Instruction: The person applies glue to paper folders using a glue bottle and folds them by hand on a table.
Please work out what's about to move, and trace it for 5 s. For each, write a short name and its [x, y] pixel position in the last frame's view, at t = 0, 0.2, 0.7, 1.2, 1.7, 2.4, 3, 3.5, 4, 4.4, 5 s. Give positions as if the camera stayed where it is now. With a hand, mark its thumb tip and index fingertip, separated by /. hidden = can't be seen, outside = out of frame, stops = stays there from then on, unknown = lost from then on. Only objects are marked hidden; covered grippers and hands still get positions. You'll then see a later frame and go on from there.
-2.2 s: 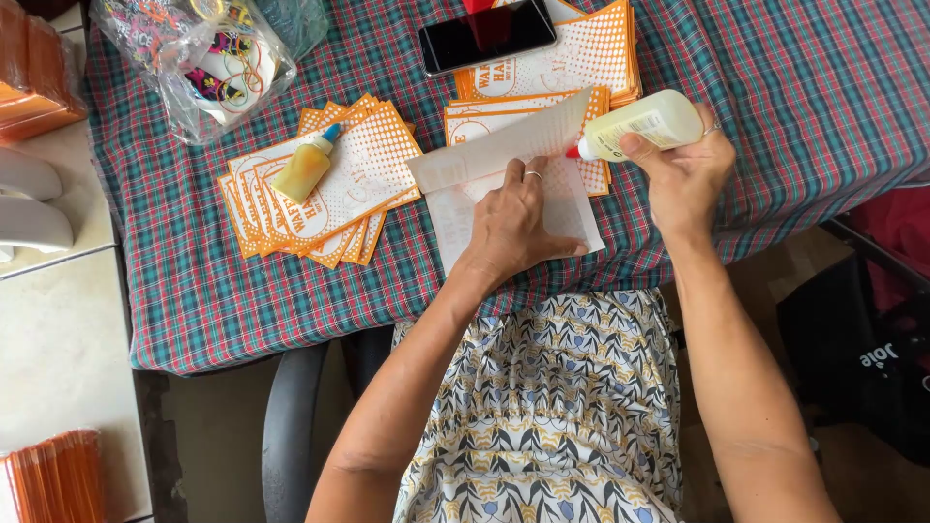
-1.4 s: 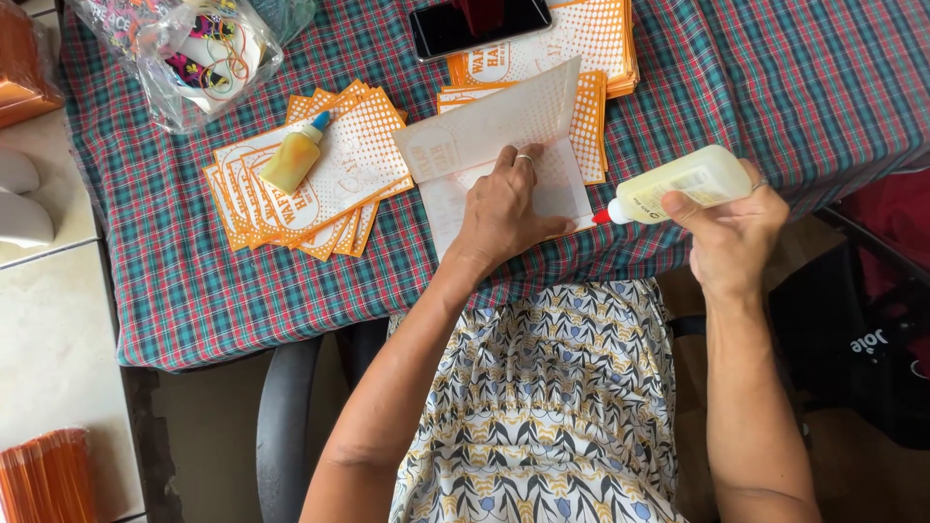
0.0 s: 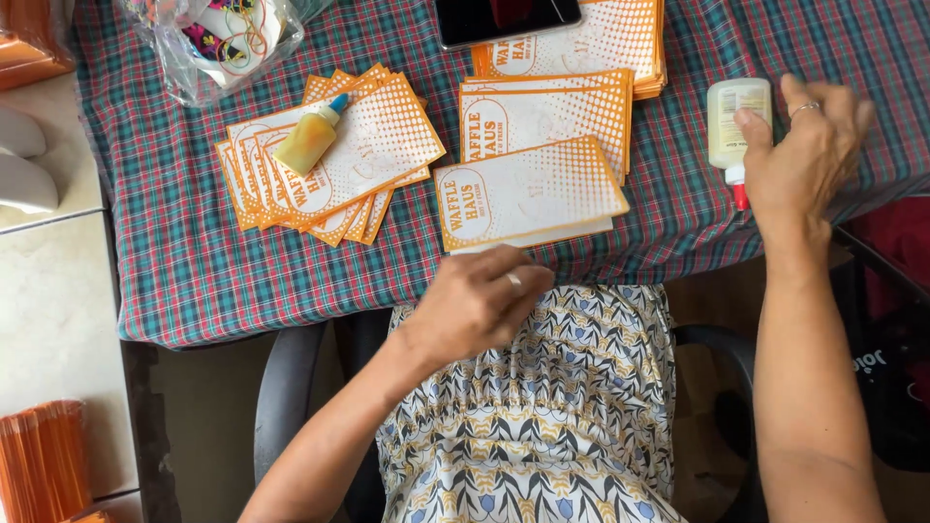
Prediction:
orange and white paper folder: [529, 193] [525, 194] [517, 193] [516, 193] [523, 203] [523, 197] [530, 203] [527, 194] [331, 149] stops
orange and white paper folder: [543, 118] [543, 118] [543, 118] [543, 118] [543, 118] [543, 118] [543, 118] [543, 118] [543, 118] [532, 162] [530, 166]
left hand: [544, 282]/[546, 282] [482, 257]/[481, 249] [473, 251]/[478, 248] [479, 256]/[478, 243] [572, 219]/[557, 170] [510, 249]/[436, 166] [417, 250]/[429, 180] [327, 150]/[285, 106] [323, 144]/[280, 112] [511, 199]/[506, 158] [518, 186]/[522, 187]
right hand: [740, 113]/[793, 77] [666, 163]/[660, 175] [598, 224]/[585, 228] [595, 231]/[585, 184] [601, 236]/[583, 147] [603, 230]/[579, 137] [608, 240]/[583, 133] [574, 186]/[543, 177] [356, 214]/[346, 158] [537, 230]/[548, 179] [666, 187]/[633, 177]

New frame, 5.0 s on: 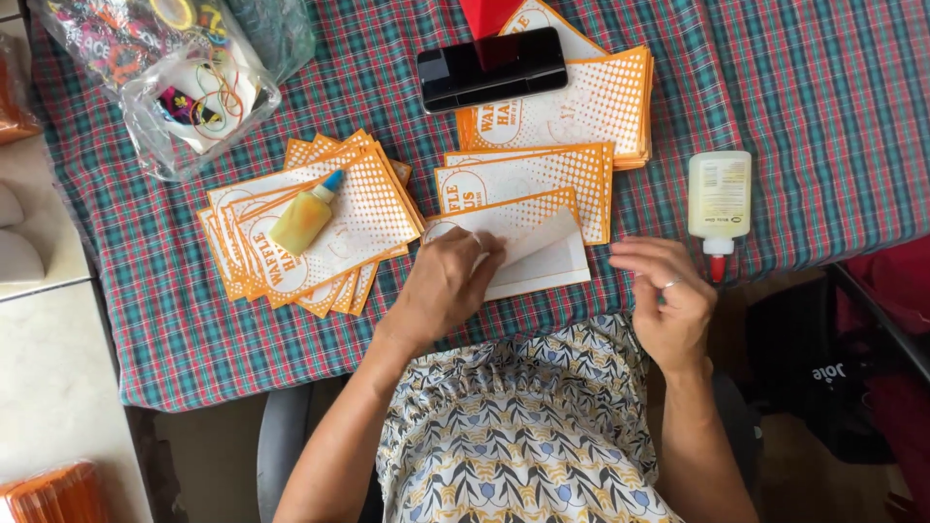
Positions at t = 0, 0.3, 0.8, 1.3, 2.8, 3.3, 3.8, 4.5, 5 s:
large glue bottle with red tip: [719, 203] [719, 203] [718, 191] [726, 194] [646, 202] [645, 218] [639, 185] [651, 261] [523, 291]
orange and white paper folder: [509, 244] [509, 231] [500, 234] [494, 223] [495, 225] [493, 225] [493, 224] [491, 223] [489, 209]
left hand: [498, 255]/[502, 254] [517, 235]/[510, 208] [531, 257]/[526, 239] [531, 254]/[545, 186] [548, 259]/[543, 187] [551, 267]/[541, 188] [552, 267]/[543, 189] [542, 255]/[543, 188] [534, 222]/[534, 227]
right hand: [638, 264]/[606, 256] [576, 260]/[545, 252] [691, 202]/[702, 184] [712, 199]/[754, 179] [617, 218]/[660, 181] [623, 233]/[660, 198] [610, 196]/[652, 161] [632, 269]/[659, 253] [508, 300]/[521, 281]

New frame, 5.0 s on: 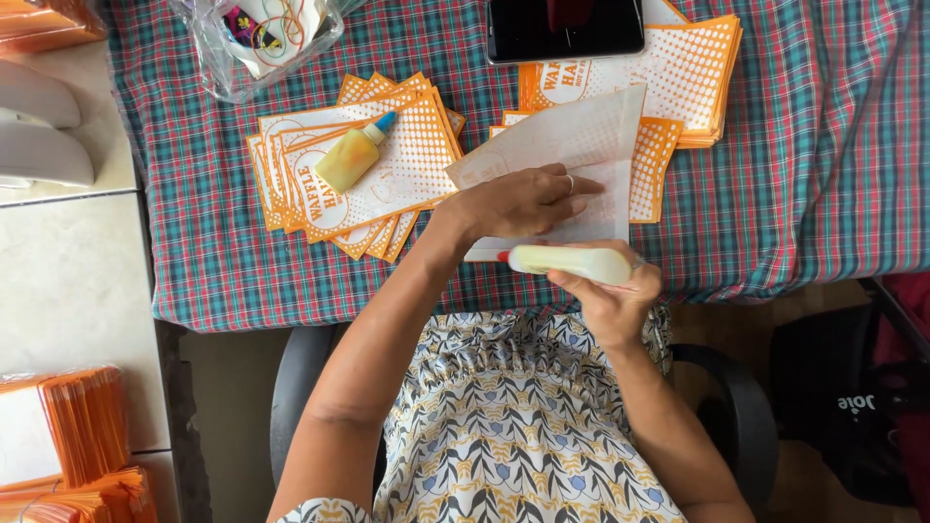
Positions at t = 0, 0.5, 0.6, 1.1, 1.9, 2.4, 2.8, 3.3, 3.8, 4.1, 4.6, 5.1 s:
large glue bottle with red tip: [570, 263] [747, 188] [756, 194] [746, 212] stops
small yellow glue bottle with blue tip: [350, 157] [350, 157] [350, 157] [350, 157] [350, 157] [350, 157] [350, 157] [350, 157] [350, 157] [351, 143] [310, 120] [366, 154]
orange and white paper folder: [546, 174] [548, 207] [556, 203] [554, 207] [547, 206] [550, 208] [546, 210] [549, 210] [542, 210] [542, 276] [388, 173] [390, 167]
left hand: [591, 194]/[587, 202] [576, 220]/[574, 224] [601, 261]/[583, 273] [513, 258]/[515, 254] [511, 259]/[511, 244] [511, 257]/[511, 244] [585, 252]/[581, 245] [493, 209]/[473, 166] [436, 203]/[453, 170] [360, 164]/[334, 122] [308, 118]/[292, 93] [560, 275]/[556, 227]
right hand: [550, 272]/[567, 254] [760, 193]/[818, 168] [761, 192]/[811, 166] [647, 235]/[644, 237] [612, 247]/[602, 232] [612, 252]/[606, 206] [616, 259]/[618, 170] [616, 262]/[616, 165] [511, 309]/[524, 230] [606, 309]/[547, 302] [406, 238]/[393, 195] outside

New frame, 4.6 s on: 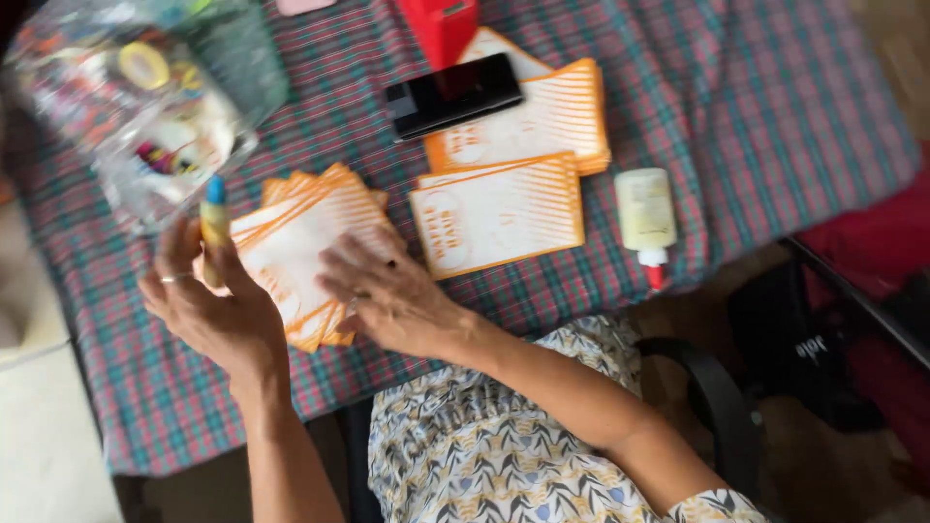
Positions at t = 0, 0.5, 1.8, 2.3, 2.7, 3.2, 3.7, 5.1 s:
small yellow glue bottle with blue tip: [215, 235] [282, 248] stops
orange and white paper folder: [497, 221] [497, 221] [497, 221] [497, 221] [484, 226] [488, 236] [488, 239] [506, 243]
left hand: [210, 235]/[188, 218] [495, 301]/[474, 261] [401, 350]/[396, 346] [523, 338]/[510, 354] [490, 276]/[478, 243] [490, 287]/[483, 260] [457, 253]/[458, 247] [469, 298]/[469, 286]
right hand: [345, 312]/[318, 277] [856, 107]/[868, 84] [753, 199]/[707, 183] [643, 239]/[644, 210] [597, 228]/[570, 188] [619, 237]/[593, 222] [576, 252]/[527, 245] [493, 339]/[474, 315]

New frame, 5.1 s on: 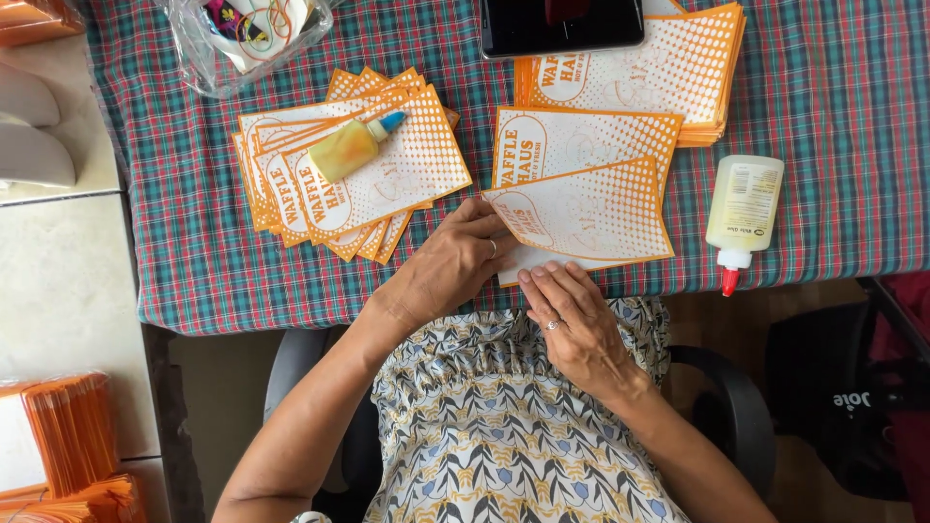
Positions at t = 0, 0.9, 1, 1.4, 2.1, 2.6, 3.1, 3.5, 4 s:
left hand: [521, 261]/[524, 249] [527, 290]/[518, 255] [525, 290]/[517, 256] [523, 289]/[519, 251] [516, 291]/[547, 285] [512, 286]/[546, 283] [522, 288]/[546, 273] [519, 262]/[526, 252] [537, 281]/[544, 185]
right hand: [530, 310]/[520, 280] [539, 307]/[526, 278] [550, 309]/[541, 278] [561, 312]/[558, 274] [619, 309]/[622, 271] [645, 296]/[663, 263] [558, 309]/[563, 274] [503, 347]/[509, 285] [589, 320]/[630, 261]

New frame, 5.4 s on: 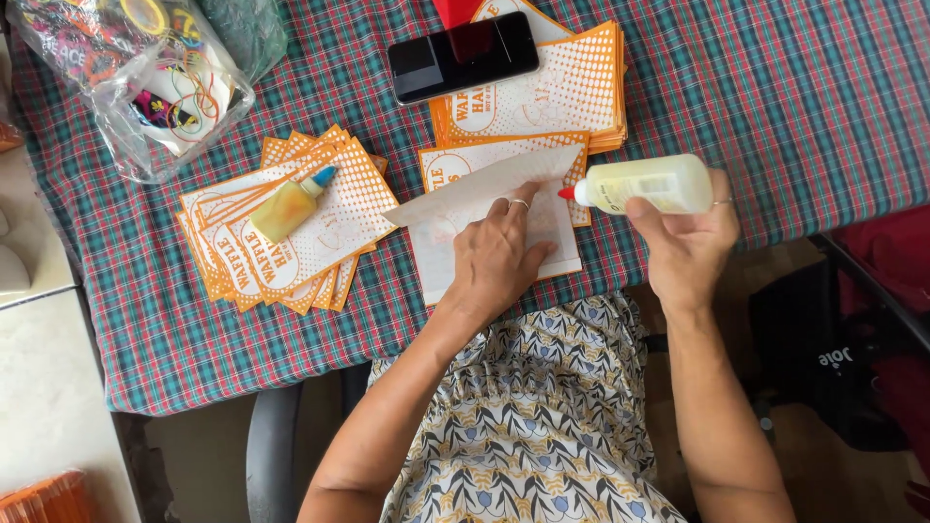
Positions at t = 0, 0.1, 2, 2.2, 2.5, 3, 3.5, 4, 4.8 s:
large glue bottle with red tip: [644, 186] [635, 185] [701, 249] [711, 246] [660, 200] [643, 203] [647, 211] [671, 258] [509, 290]
left hand: [546, 247]/[532, 182] [546, 248]/[531, 186] [556, 253]/[534, 193] [551, 245]/[530, 183] [552, 248]/[532, 187] [563, 259]/[534, 188] [562, 262]/[534, 184] [560, 261]/[533, 188] [519, 197]/[533, 208]
right hand: [628, 201]/[673, 171] [617, 198]/[655, 168] [691, 274]/[730, 267] [704, 324]/[729, 328] [651, 207]/[696, 187] [633, 211]/[667, 202] [637, 220]/[672, 210] [663, 267]/[702, 254] [507, 302]/[524, 283]

